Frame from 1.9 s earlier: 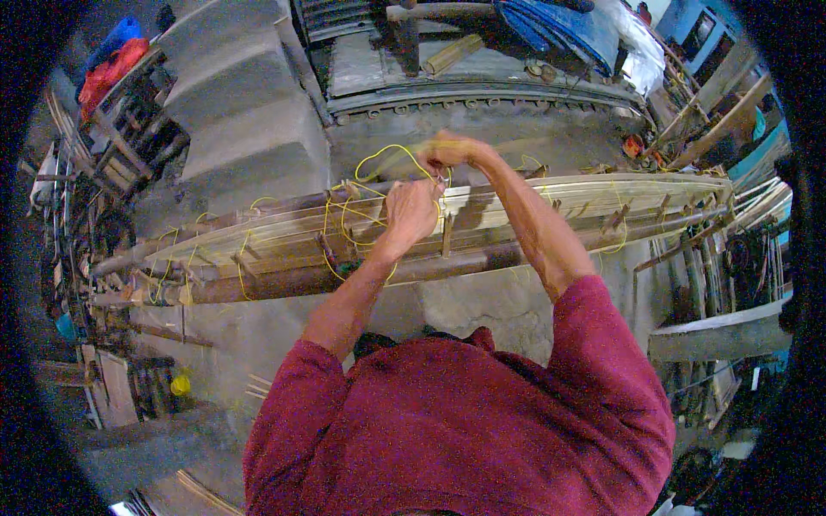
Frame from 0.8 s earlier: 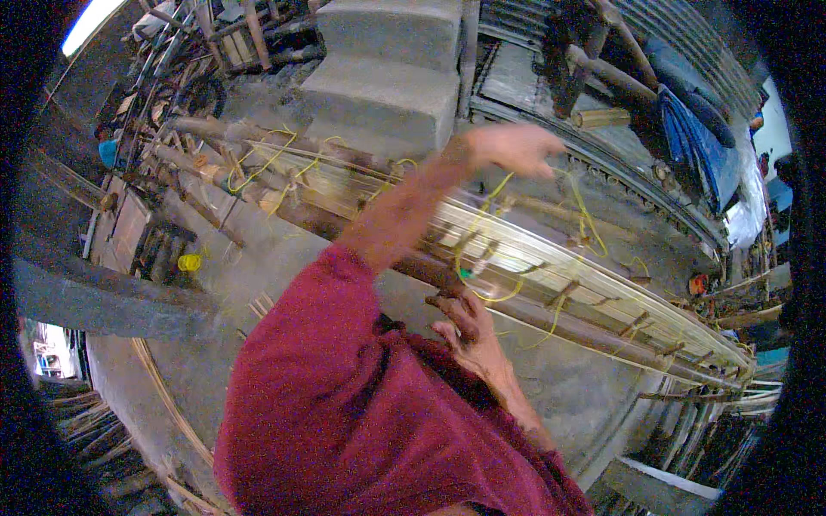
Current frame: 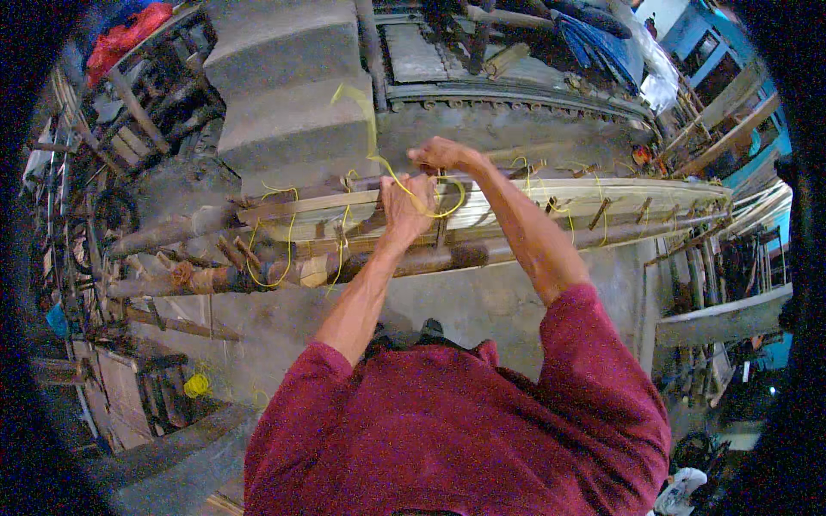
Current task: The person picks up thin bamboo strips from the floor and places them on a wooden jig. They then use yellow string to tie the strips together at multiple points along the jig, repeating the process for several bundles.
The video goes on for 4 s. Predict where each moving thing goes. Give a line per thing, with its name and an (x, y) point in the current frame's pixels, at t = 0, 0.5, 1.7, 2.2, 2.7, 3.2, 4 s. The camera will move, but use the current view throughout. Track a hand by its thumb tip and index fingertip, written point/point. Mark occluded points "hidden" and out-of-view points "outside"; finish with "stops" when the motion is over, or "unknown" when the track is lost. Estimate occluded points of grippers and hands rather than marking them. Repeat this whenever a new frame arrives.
yellow string: (413, 193) (441, 202) (436, 246) stops
yellow string: (343, 232) (343, 232) (305, 291) (316, 255) (343, 248) stops
yellow string: (271, 243) (271, 243) (271, 243) (271, 243) (254, 263) (261, 257) (234, 254)
left hand: (430, 183)/(425, 191) (445, 141)/(438, 153) (346, 192)/(340, 202) (329, 165)/(320, 175) (231, 250)/(236, 243) (249, 235)/(255, 229) (252, 197)/(250, 208)
right hand: (411, 141)/(426, 154) (409, 279)/(418, 276) (309, 281)/(312, 276) (315, 333)/(315, 322) (252, 309)/(260, 292) (274, 303)/(280, 297) (197, 341)/(202, 326)

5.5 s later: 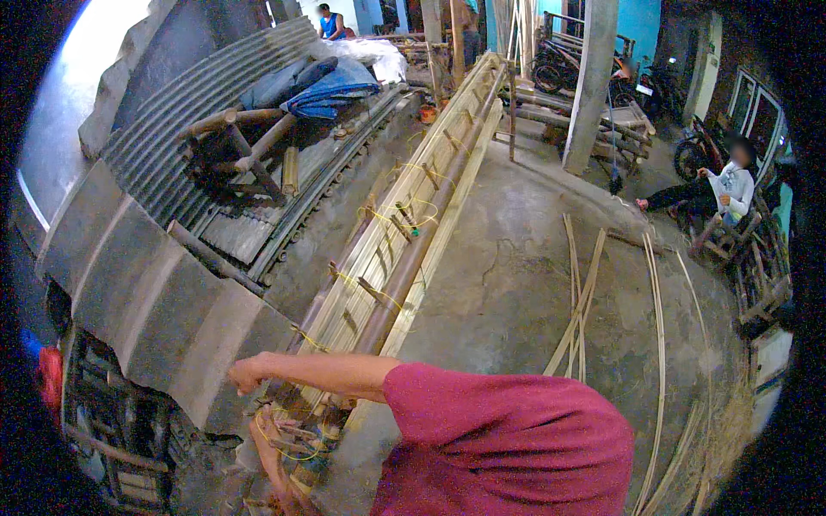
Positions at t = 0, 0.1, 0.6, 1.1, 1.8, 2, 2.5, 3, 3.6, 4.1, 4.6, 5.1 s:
yellow string: (294, 439) (292, 439) (289, 433) (317, 446) (339, 432) (313, 423) hidden hidden hidden hidden hidden hidden
yellow string: hidden hidden hidden hidden hidden hidden hidden hidden hidden hidden (481, 125) (457, 133)
left hand: (265, 414)/(279, 421) (266, 412)/(280, 420) (267, 404)/(271, 403) (329, 435)/(326, 435) (424, 441)/(415, 441) (465, 393)/(455, 391) (544, 306)/(532, 308) (519, 234)/(510, 237) (518, 219)/(510, 224) (519, 287)/(513, 291) (452, 119)/(446, 114) (446, 132)/(442, 128)
right hand: (248, 394)/(252, 386) (242, 393)/(243, 387) (300, 403)/(293, 400) (345, 393)/(341, 392) (397, 347)/(394, 342) (450, 323)/(446, 321) (551, 261)/(547, 262) (546, 230)/(544, 235) (545, 236)/(542, 239) (565, 280)/(564, 285) (524, 190)/(521, 192) (478, 116)/(481, 124)

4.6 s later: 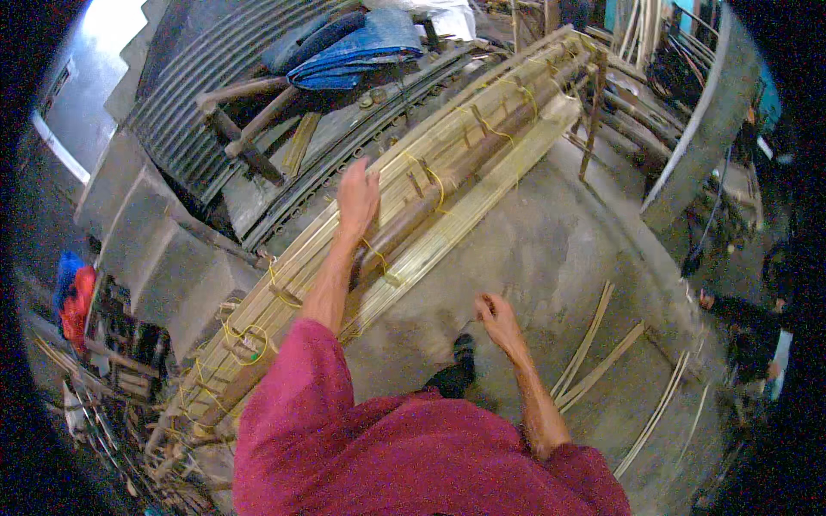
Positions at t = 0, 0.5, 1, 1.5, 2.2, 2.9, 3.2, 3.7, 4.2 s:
yellow string: (435, 184) (416, 176) (394, 155) (420, 164) (387, 114) stops
yellow string: (377, 258) (377, 258) (377, 258) (377, 258) (362, 241) (367, 210) (356, 198) (347, 224) hidden
left hand: (377, 178)/(372, 166) (395, 177)/(394, 167) (397, 175)/(392, 176) (379, 140)/(386, 153) (284, 178)/(281, 186) (341, 192)/(340, 199) (337, 171)/(336, 173) (207, 177)/(218, 177) (256, 343)/(245, 339)
right hand: (477, 303)/(480, 297) (432, 168)/(441, 177) (352, 132)/(362, 133) (454, 167)/(452, 170) (387, 257)/(384, 247) (347, 235)/(356, 237) (386, 250)/(384, 252) (344, 320)/(347, 318) (289, 381)/(293, 374)

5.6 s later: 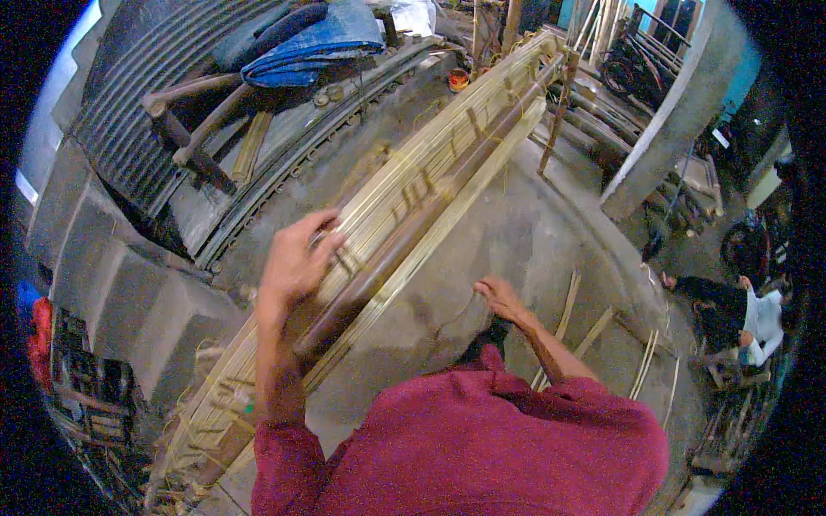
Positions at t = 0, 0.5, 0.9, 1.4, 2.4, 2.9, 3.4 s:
yellow string: hidden (453, 118) (417, 115) (445, 123) (486, 74) (486, 74) hidden
yellow string: (518, 142) (518, 142) (518, 142) (518, 142) (536, 28) (507, 66) (508, 65)
left hand: (336, 234)/(330, 212) (427, 135)/(418, 133) (434, 127)/(428, 140) (404, 106)/(398, 116) (467, 89)/(457, 92) (433, 95)/(431, 99) (438, 77)/(431, 80)
right hand: (475, 288)/(477, 284) (468, 140)/(466, 139) (397, 111)/(399, 118) (488, 167)/(481, 165) (488, 37)/(483, 40) (510, 104)/(511, 110) (517, 135)/(513, 134)

